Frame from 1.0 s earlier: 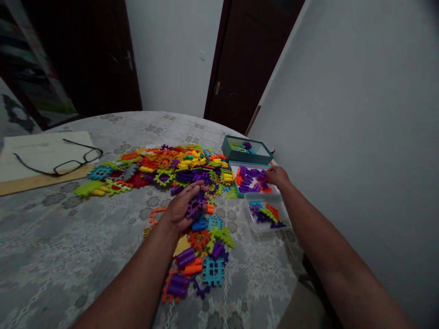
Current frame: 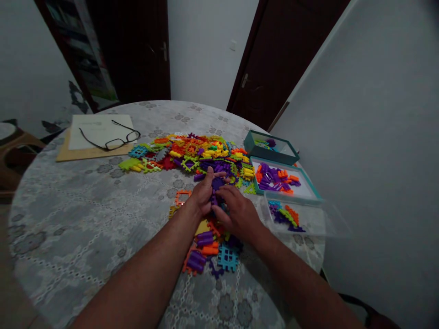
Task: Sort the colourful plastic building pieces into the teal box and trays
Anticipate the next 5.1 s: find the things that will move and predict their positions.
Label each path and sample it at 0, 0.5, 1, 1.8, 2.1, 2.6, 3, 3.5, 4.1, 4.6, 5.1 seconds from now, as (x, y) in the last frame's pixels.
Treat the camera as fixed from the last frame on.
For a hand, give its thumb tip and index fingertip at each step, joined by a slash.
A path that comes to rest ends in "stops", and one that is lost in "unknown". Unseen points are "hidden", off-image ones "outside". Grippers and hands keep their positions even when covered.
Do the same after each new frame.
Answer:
purple lattice piece: (215, 199) (252, 194) (275, 214) hidden hidden hidden hidden hidden hidden hidden hidden
purple open frame piece: hidden (215, 197) (215, 197) (214, 203) (241, 188) (265, 145) hidden hidden hidden hidden hidden
solid purple toothed plate: (218, 184) (216, 185) (218, 186) (219, 186) (222, 179) (224, 178) (228, 182) (266, 138) hidden hidden hidden
small red piece: hidden hidden hidden hidden (217, 191) (218, 191) (220, 189) (224, 186) (232, 191) (286, 176) hidden
left hand: (210, 166)/(225, 175) (207, 166)/(222, 173) (216, 178)/(224, 174) (220, 171)/(222, 176) (221, 173)/(219, 176) (224, 174)/(222, 177) (230, 178)/(227, 181) (228, 184)/(225, 172) (234, 184)/(232, 173) (227, 176)/(224, 171) (203, 154)/(204, 153)
right hand: (215, 207)/(214, 195) (251, 203)/(253, 188) (268, 215)/(267, 204) (219, 212)/(212, 206) (247, 186)/(243, 182) (266, 151)/(265, 148) (234, 185)/(230, 181) (268, 145)/(267, 141) (228, 198)/(224, 184) (283, 178)/(283, 173) (261, 222)/(259, 196)

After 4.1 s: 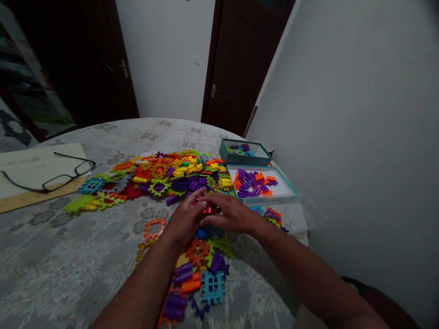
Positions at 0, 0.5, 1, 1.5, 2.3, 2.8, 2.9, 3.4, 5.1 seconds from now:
small red piece: (209, 210) (264, 179) hidden hidden hidden hidden hidden hidden hidden
solid yellow toothed square: (180, 261) (180, 261) (180, 261) (180, 261) (179, 250) (179, 244) hidden hidden hidden
purple open square frame: (200, 307) (200, 307) (200, 307) (200, 307) (196, 277) (195, 313) stops
orange ribbed tube piece: (190, 284) (190, 284) (190, 284) (190, 284) (188, 239) hidden hidden hidden (173, 268)
orange open square frame: (154, 228) (154, 228) (154, 228) (154, 228) (153, 220) (152, 218) (153, 219) (149, 217) (149, 217)
purple ribbed tube piece: (183, 273) (183, 273) (183, 273) (183, 273) (178, 235) hidden hidden hidden hidden
left hand: (209, 202)/(207, 190) (199, 197)/(197, 190) (164, 182)/(167, 178) outside/(168, 267) (188, 243)/(176, 223) (185, 235)/(174, 218) (187, 232)/(176, 217) (201, 230)/(185, 218) (166, 211)/(163, 206)
right hand: (205, 220)/(199, 205) (261, 182)/(261, 176) (242, 239)/(235, 211) (221, 311)/(223, 255) (198, 242)/(202, 219) (207, 220)/(207, 211) (207, 219)/(207, 209) (207, 218)/(203, 212) (189, 198)/(189, 200)

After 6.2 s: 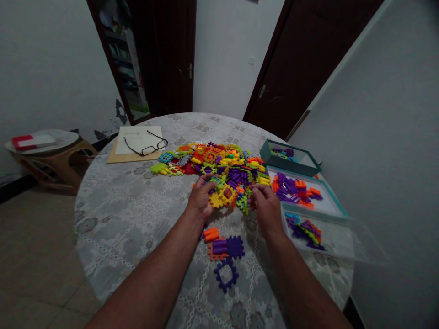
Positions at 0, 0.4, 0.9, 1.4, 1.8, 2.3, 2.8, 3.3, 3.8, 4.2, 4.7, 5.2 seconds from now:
yellow lattice piece: (221, 196) (224, 197) (222, 194) (230, 202) (233, 206) (258, 202) (277, 187) (268, 179) (245, 192) (263, 187) (269, 182) (302, 220)
orange lattice piece: (230, 196) (238, 202) (254, 200) (299, 228) (294, 223) (294, 223) (294, 223) (294, 223) (294, 223) (294, 223) (294, 223) hidden
left hand: (219, 184)/(211, 176) (223, 186)/(214, 177) (218, 183)/(212, 174) (230, 189)/(223, 180) (234, 193)/(226, 182) (233, 192)/(225, 183) (235, 193)/(228, 184) (237, 194)/(230, 185) (236, 195)/(231, 185) (233, 193)/(230, 185) (236, 194)/(232, 183) (239, 196)/(234, 182)
right hand: (253, 188)/(253, 188) (241, 202)/(239, 194) (260, 203)/(258, 186) (318, 218)/(318, 207) (247, 215)/(239, 203) (269, 209)/(261, 203) (284, 187)/(278, 190) (275, 177)/(269, 173) (251, 199)/(245, 196) (267, 190)/(265, 186) (277, 185)/(272, 182) (315, 218)/(308, 215)

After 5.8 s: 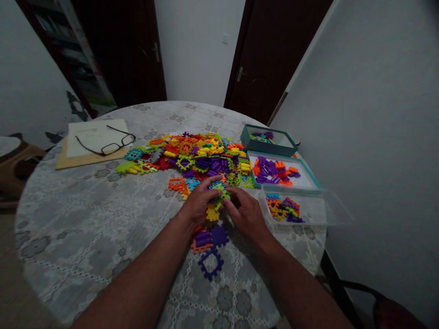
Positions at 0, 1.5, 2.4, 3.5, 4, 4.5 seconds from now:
light blue lattice square: hidden (228, 206) (227, 203) (238, 190) (238, 190) (247, 178)
solid yellow toothed square: (213, 213) (204, 204) (204, 202) (208, 207) (208, 208) (206, 204)
lime green lattice square: (221, 196) (210, 191) (210, 189) (212, 194) (214, 194) (211, 191)
left hand: (224, 194)/(222, 177) (210, 185)/(209, 176) (211, 184)/(209, 176) (214, 185)/(213, 180) (215, 186)/(213, 179) (212, 184)/(210, 178)
right hand: (227, 201)/(224, 192) (272, 192)/(268, 186) (229, 206)/(230, 197) (243, 193)/(246, 187) (243, 193)/(245, 186) (254, 177)/(251, 172)

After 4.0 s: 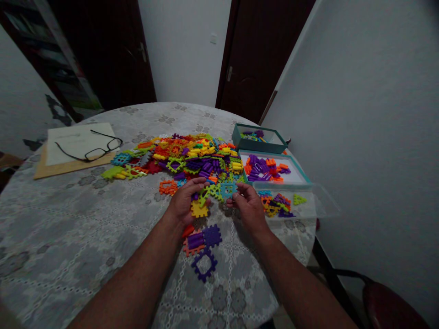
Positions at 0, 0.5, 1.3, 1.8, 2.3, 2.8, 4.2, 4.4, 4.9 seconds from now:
light blue lattice square: (228, 190) (237, 177) hidden hidden hidden hidden hidden hidden hidden
solid yellow toothed square: (200, 209) (197, 206) (200, 207) (200, 208) (192, 211) (196, 209) (235, 193) (240, 172) (250, 138)
lime green lattice square: (204, 196) (202, 192) (205, 190) (213, 189) (239, 178) (280, 198) hidden hidden hidden
purple ribbed tube piece: hidden hidden hidden hidden (192, 194) (193, 191) (205, 183) (208, 185) (210, 185)
left hand: (205, 187)/(204, 181) (202, 185)/(200, 179) (202, 185)/(200, 179) (203, 185)/(204, 180) (197, 178)/(200, 182) (192, 174)/(194, 180) (209, 186)/(208, 181) stops
right hand: (233, 193)/(235, 186) (244, 176)/(241, 171) (219, 180)/(216, 177) (218, 181)/(220, 182) (248, 174)/(246, 175) (285, 190)/(283, 190) (239, 193)/(236, 185) (245, 170)/(243, 166) (245, 144)/(246, 142)

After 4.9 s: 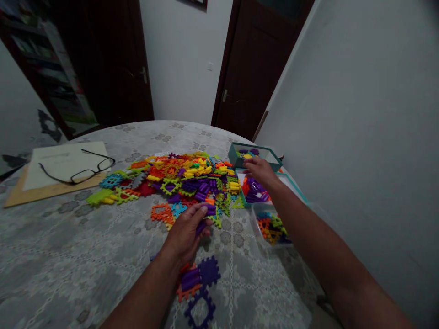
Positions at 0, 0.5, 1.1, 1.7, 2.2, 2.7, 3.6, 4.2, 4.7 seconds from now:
purple ribbed tube piece: (191, 279) (191, 279) (191, 279) (191, 279) (191, 279) (191, 279) (190, 229) stops
salmon toothed square: (188, 288) (188, 288) (188, 288) (188, 288) (188, 288) (188, 288) (186, 237) (192, 236) (192, 236)
purple ribbed tube piece: (209, 210) (223, 220) (257, 187) hidden hidden hidden hidden hidden hidden
purple ribbed tube piece: (201, 227) hidden hidden (210, 225) (221, 230) (269, 184) hidden hidden hidden
left hand: (209, 208)/(209, 206) (220, 216)/(220, 212) (214, 221)/(212, 203) (215, 230)/(217, 199) (222, 234)/(220, 197) (213, 218)/(212, 202) (174, 204)/(172, 194) (197, 215)/(183, 195) (199, 241)/(187, 213)
right hand: (243, 165)/(244, 162) (223, 226)/(214, 215) (256, 191)/(256, 184) (255, 198)/(249, 195) (222, 232)/(219, 230) (269, 186)/(268, 181) (197, 255)/(196, 232) (217, 210)/(227, 197) (215, 205)/(223, 197)

